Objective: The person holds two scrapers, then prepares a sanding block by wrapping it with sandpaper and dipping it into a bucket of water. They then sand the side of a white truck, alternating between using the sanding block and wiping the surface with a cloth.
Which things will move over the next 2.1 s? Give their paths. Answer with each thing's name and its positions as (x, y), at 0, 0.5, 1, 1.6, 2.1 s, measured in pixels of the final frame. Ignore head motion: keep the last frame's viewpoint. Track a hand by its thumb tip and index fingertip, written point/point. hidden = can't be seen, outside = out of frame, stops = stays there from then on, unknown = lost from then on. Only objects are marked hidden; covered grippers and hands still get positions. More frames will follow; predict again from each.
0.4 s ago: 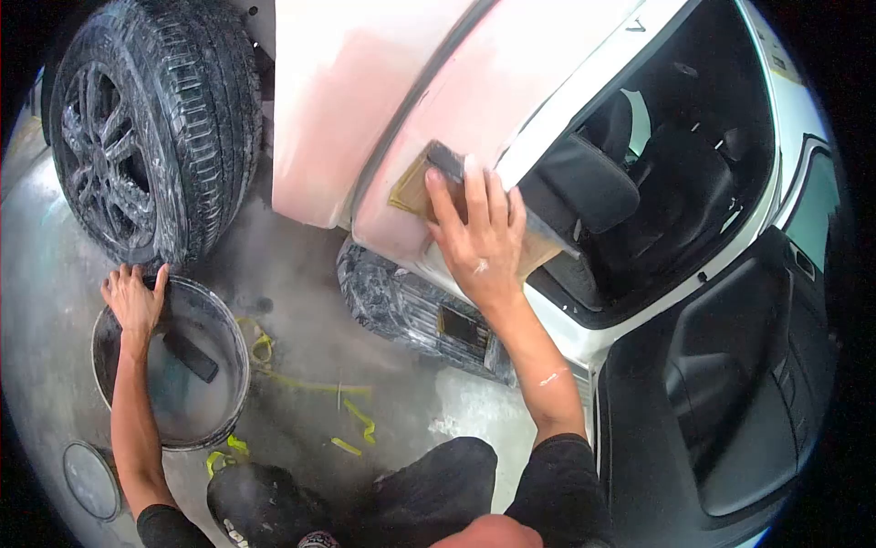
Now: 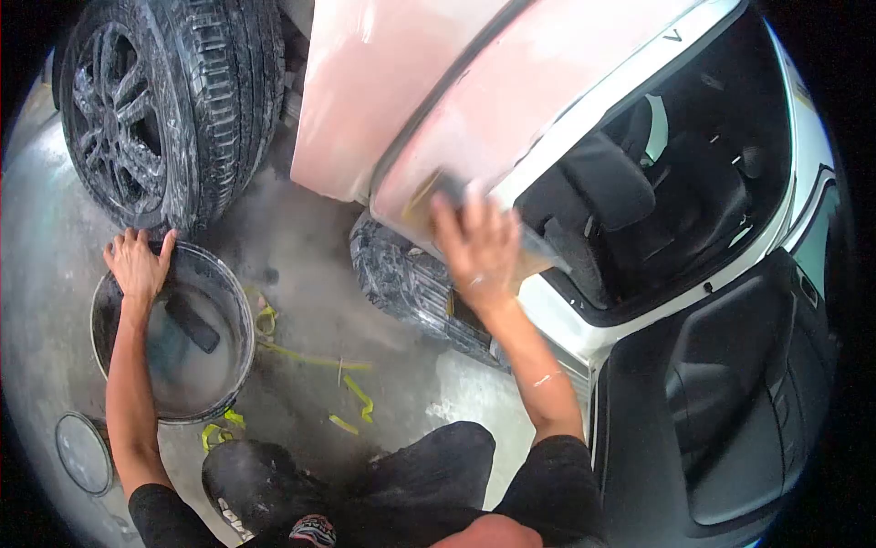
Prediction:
sanding block wrapped in sandpaper: (479, 229) (487, 219) (524, 181) (428, 375) (439, 376)
left hand: (170, 233)/(143, 238) (170, 232)/(143, 239) (175, 249)/(150, 228) (212, 346)/(205, 343) (228, 271)/(218, 291)
right hand: (452, 230)/(439, 196) (447, 215)/(437, 174) (465, 190)/(501, 130) (402, 392)/(406, 348) (416, 385)/(419, 343)

